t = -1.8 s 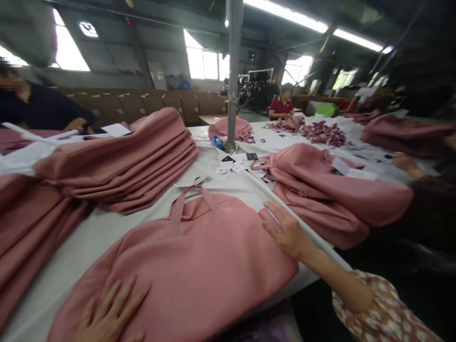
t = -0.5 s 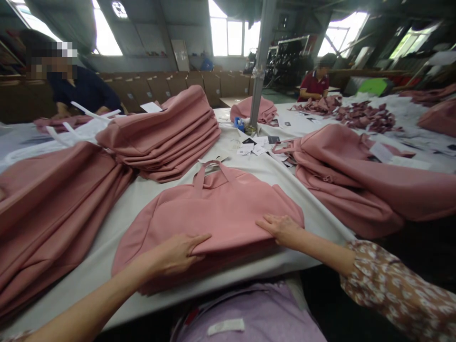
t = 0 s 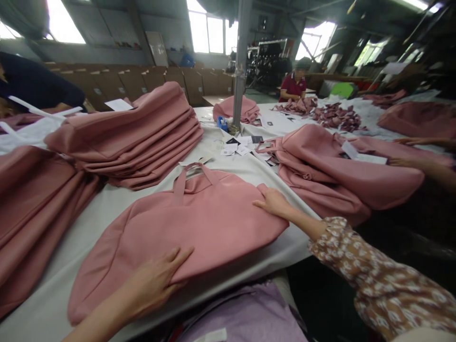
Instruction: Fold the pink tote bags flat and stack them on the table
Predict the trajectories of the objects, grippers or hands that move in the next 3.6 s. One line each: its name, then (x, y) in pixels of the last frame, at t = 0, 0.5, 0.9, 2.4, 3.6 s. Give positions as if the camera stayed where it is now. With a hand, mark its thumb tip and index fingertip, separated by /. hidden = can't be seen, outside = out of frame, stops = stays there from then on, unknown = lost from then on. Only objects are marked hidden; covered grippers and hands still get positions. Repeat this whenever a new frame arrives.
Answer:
pink tote bag with tags: (185, 233) (182, 232) (197, 228) (188, 202) (193, 207)
left hand: (185, 277)/(191, 247) (207, 281)/(207, 243) (205, 291)/(207, 244) (160, 214)/(172, 212) (158, 207)/(164, 201)
right hand: (254, 201)/(261, 194) (254, 196)/(259, 197) (242, 255)/(223, 227) (203, 190)/(196, 190) (230, 182)/(229, 173)

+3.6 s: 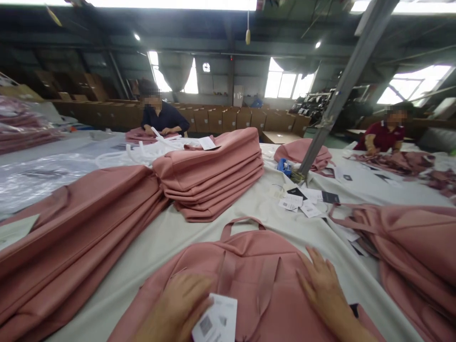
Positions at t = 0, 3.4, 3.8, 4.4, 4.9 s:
pink tote bag with tags: (246, 299) (273, 294) (267, 289) (256, 282) (257, 283)
right hand: (300, 271)/(298, 253) (261, 261)/(269, 264) (293, 237)/(289, 233) (302, 287)/(308, 290) (295, 261)/(311, 276)

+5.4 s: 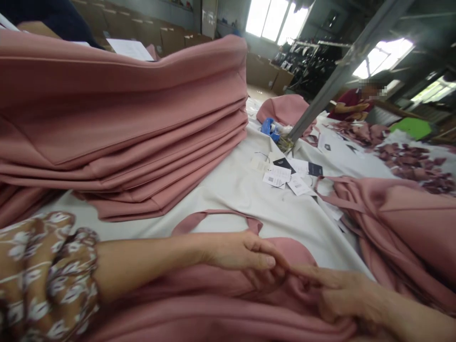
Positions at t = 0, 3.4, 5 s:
pink tote bag with tags: (228, 309) (222, 307) (217, 295)
left hand: (276, 280)/(288, 285) (149, 258)/(139, 274) (186, 304)/(172, 278)
right hand: outside/(338, 332) (290, 267)/(299, 270) unknown

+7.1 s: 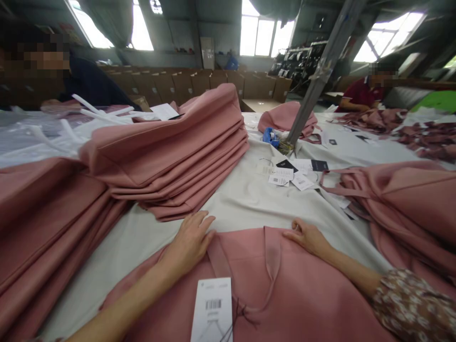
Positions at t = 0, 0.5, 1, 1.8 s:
pink tote bag with tags: (249, 294) outside (259, 338) outside
left hand: (214, 237)/(217, 226) outside/(258, 317) outside/(254, 312) unknown
right hand: (284, 234)/(293, 231) (290, 261)/(278, 235) (275, 266)/(269, 239) outside

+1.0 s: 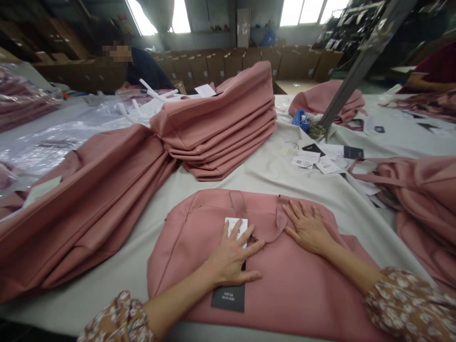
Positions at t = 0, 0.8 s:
right hand: (284, 225)/(283, 206) (344, 326)/(337, 288)

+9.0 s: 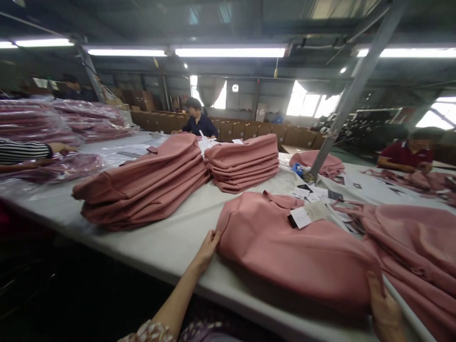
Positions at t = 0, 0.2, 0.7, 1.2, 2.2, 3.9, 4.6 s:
pink tote bag with tags: (296, 249) (294, 250) (269, 258) (272, 247) (275, 253) (269, 245) (259, 244)
left hand: (222, 231)/(221, 236) (217, 230)/(215, 236) (213, 255)/(199, 235) (223, 266)/(249, 232) (231, 239)/(224, 234) (304, 256)/(306, 244) (261, 260)/(270, 261)
right hand: (370, 271)/(373, 278) (375, 272)/(378, 285) (361, 286)/(368, 290) (338, 298)/(346, 251) (343, 265)/(363, 266) (320, 283)/(307, 267) (356, 294)/(342, 286)

